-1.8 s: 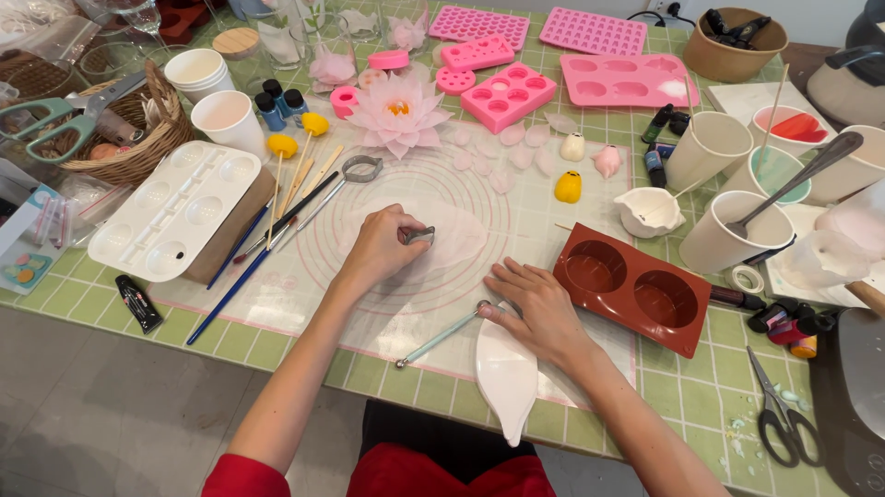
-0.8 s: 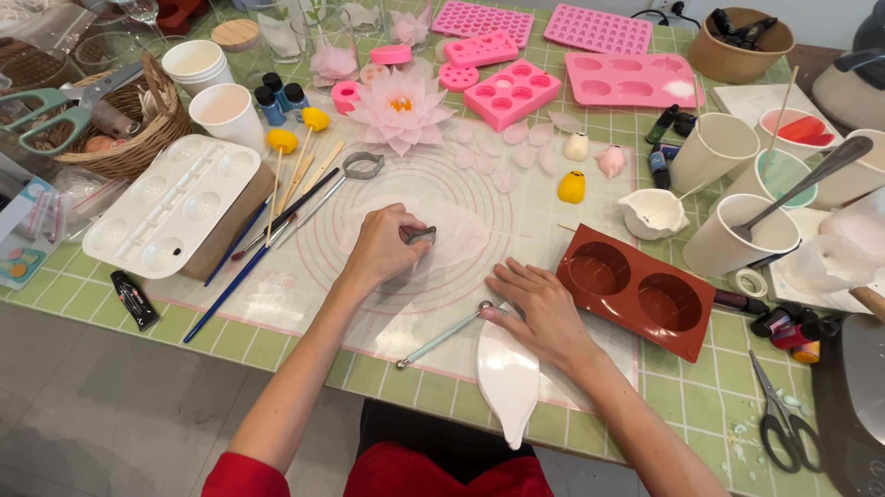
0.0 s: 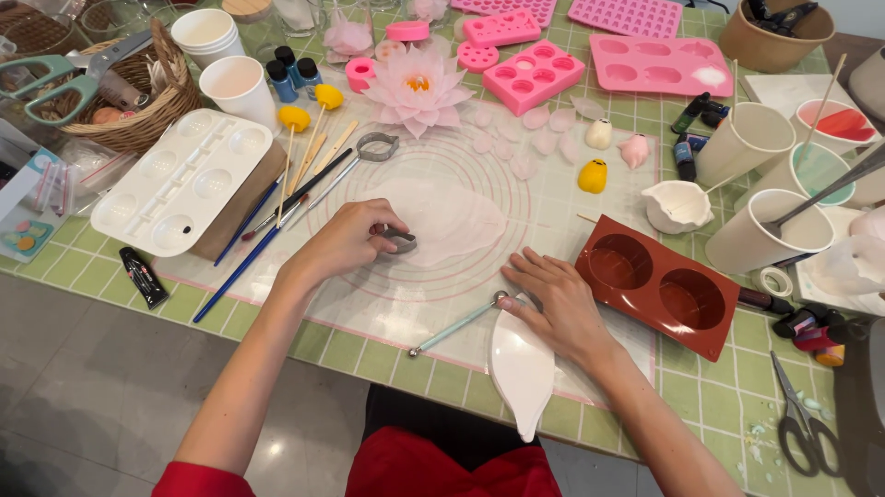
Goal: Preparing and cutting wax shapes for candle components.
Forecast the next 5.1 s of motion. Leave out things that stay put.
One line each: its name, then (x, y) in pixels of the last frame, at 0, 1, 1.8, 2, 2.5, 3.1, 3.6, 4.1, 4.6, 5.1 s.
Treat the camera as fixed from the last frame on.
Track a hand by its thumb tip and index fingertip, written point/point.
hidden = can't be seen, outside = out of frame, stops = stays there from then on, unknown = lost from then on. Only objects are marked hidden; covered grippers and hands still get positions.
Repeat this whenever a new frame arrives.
small metal petal cutter: (397, 236) (399, 245) (427, 234) (436, 244) (439, 245) (441, 247) (434, 218) (303, 233) (302, 237) (300, 240)
left hand: (385, 246)/(408, 233) (382, 248)/(405, 238) (424, 244)/(432, 226) (435, 254)/(441, 238) (437, 257)/(444, 240) (429, 263)/(443, 243) (425, 241)/(438, 216) (309, 241)/(297, 219) (333, 214)/(338, 187) (346, 202)/(344, 175)

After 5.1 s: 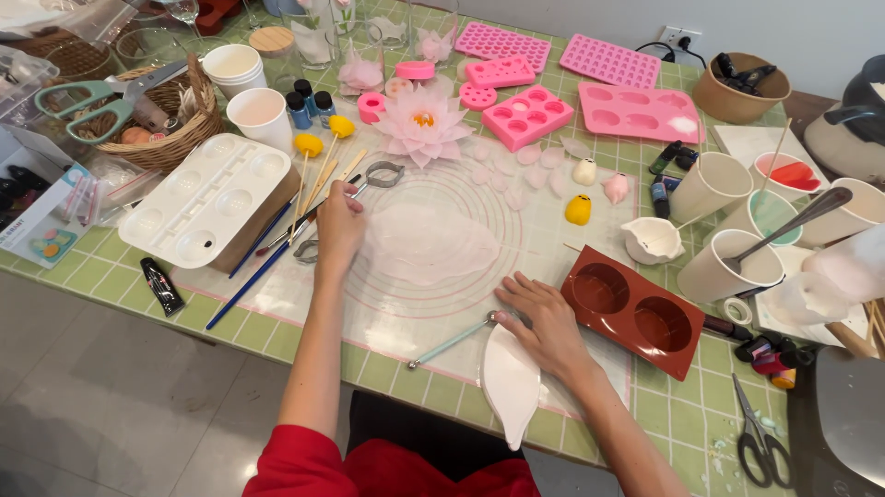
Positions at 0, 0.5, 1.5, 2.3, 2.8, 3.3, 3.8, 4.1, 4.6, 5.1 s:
thin pale pink wax sheet: (431, 242) (431, 242) (431, 242) (431, 242) (438, 242) (436, 238) (448, 234) (452, 220) (461, 228) (488, 210)
left hand: (354, 217)/(354, 192) (354, 216)/(352, 194) (357, 209)/(353, 188) (369, 207)/(368, 187) (375, 207)/(377, 186) (402, 198)/(401, 171) (442, 185)/(440, 158) (455, 177)/(454, 148) (455, 201)/(454, 172) (502, 187)/(509, 166)
right hand: (497, 318)/(500, 291) (497, 317)/(499, 291) (498, 315)/(500, 292) (499, 314)/(499, 291) (498, 314)/(499, 291) (497, 314)/(499, 291) (490, 252)/(503, 206) (484, 234)/(489, 227) (489, 215)/(486, 222) (461, 237)/(465, 238)

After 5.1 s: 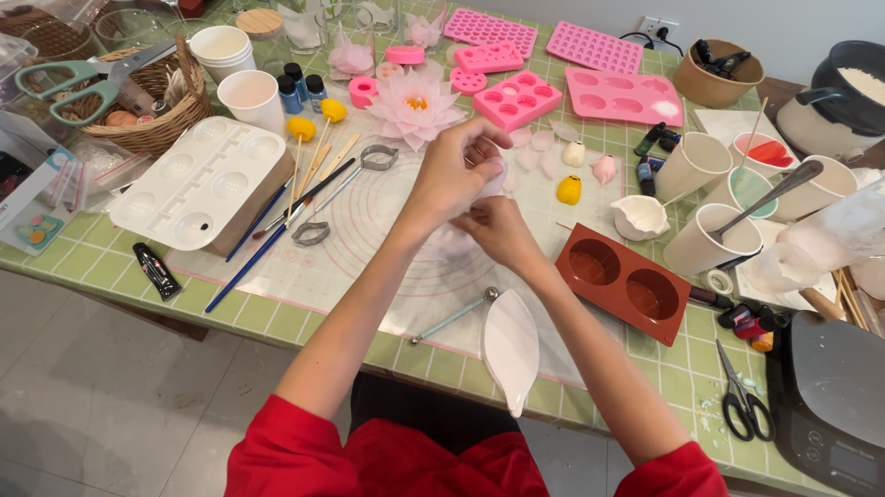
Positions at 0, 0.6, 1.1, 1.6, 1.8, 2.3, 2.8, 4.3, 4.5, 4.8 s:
thin pale pink wax sheet: (484, 191) (522, 189) (570, 181) (556, 221) (534, 236) (585, 211) (668, 235) (670, 260) (676, 264) (676, 263)
left hand: (497, 168)/(503, 148) (504, 241)/(500, 156) (459, 258)/(461, 249) (488, 208)/(485, 205) (503, 190)/(498, 189) (558, 203)/(556, 201) (630, 209)/(653, 244) (663, 275)/(682, 241) (654, 263)/(670, 247) (662, 261)/(669, 255)
right hand: (456, 221)/(459, 222) (530, 186)/(521, 182) (579, 183)/(566, 167) (567, 189)/(550, 207) (535, 211)/(536, 193) (610, 179)/(581, 184) (702, 204)/(709, 174) (681, 251)/(654, 246) (709, 252)/(662, 242) (688, 261)/(647, 246)

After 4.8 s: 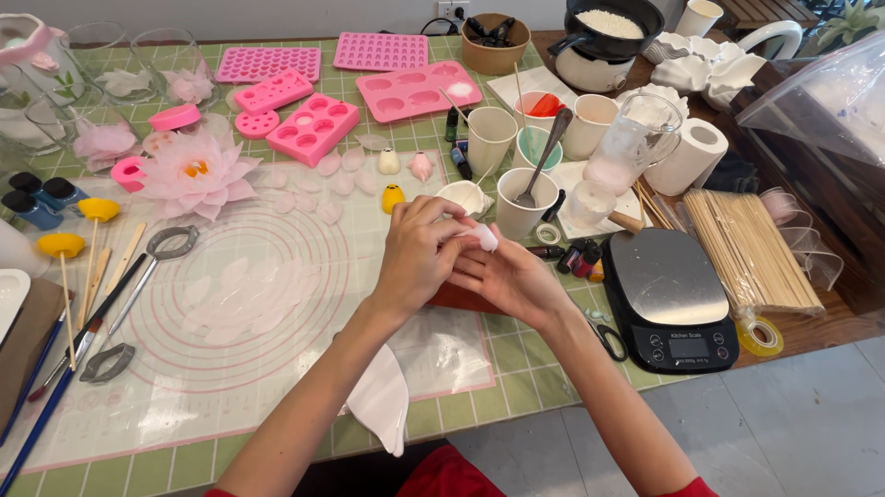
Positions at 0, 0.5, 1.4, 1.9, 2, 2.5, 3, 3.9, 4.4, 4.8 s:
thin pale pink wax sheet: (483, 237) (606, 187) (596, 171) hidden hidden hidden hidden hidden hidden hidden
left hand: (469, 240)/(473, 233) (432, 265)/(432, 221) (112, 286)/(105, 262) (173, 288)/(184, 260) (176, 287)/(186, 260) (190, 286)/(199, 259) (182, 285)/(190, 260) (178, 294)/(199, 269) (197, 299)/(176, 239) (296, 375)/(296, 288)
right hand: (493, 230)/(460, 227) (612, 185)/(616, 174) (582, 192)/(585, 177) (459, 308)/(455, 295) (431, 348)/(423, 334) (405, 371)/(396, 361) (432, 363)/(425, 359) (437, 359)/(428, 359) (401, 340)/(395, 309) (337, 327)/(326, 309)

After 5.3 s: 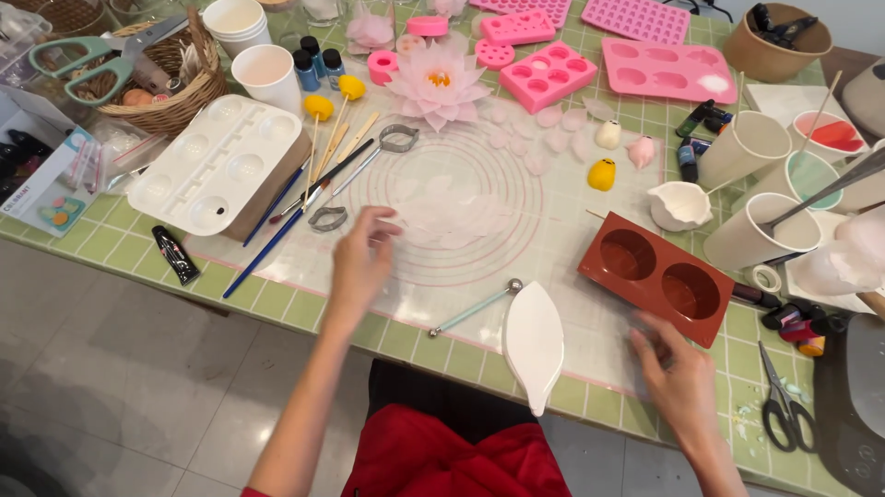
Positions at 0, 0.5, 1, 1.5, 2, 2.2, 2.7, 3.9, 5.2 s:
left hand: (391, 244)/(397, 217) (393, 249)/(399, 221) (391, 254)/(392, 215) (378, 255)/(383, 218) (384, 265)/(393, 227) (385, 263)/(394, 227) (419, 176)/(431, 170) (460, 185)/(469, 183) (447, 189)/(469, 180)
right hand: (639, 335)/(637, 328) (592, 329)/(592, 316) (582, 332)/(582, 322) (585, 333)/(584, 323) (584, 335)/(583, 325) (585, 335)/(582, 325) (587, 334)/(584, 325) (535, 256)/(524, 248) (538, 257)/(525, 251)

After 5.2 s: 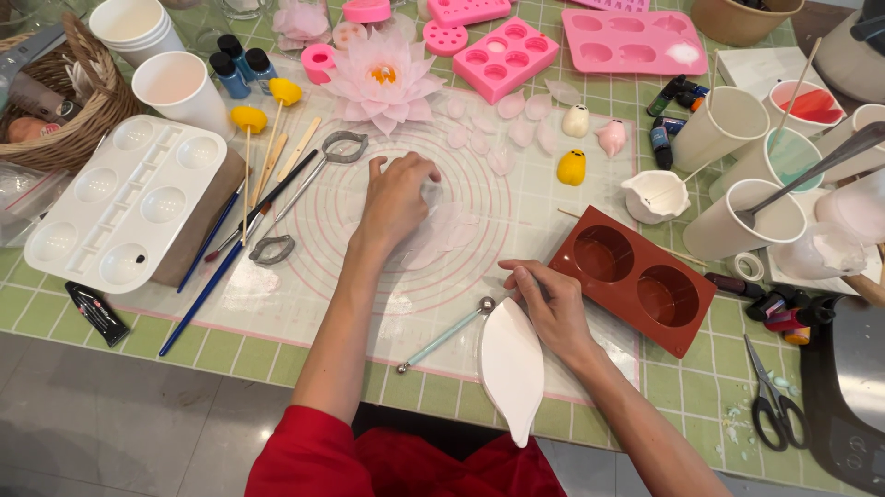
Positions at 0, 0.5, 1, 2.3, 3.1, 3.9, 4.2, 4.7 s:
left hand: (410, 199)/(434, 186) (411, 194)/(426, 174) (416, 190)/(433, 172) (419, 194)/(435, 175) (503, 297)/(554, 261) (302, 277)/(304, 247) (335, 262)/(329, 246) (349, 226)/(364, 222)
right hand: (517, 271)/(503, 264) (517, 270)/(503, 264) (518, 270)/(502, 264) (517, 271)/(502, 265) (558, 268)/(563, 230) (526, 315)/(534, 311) (542, 305)/(538, 289) (539, 304)/(535, 287)

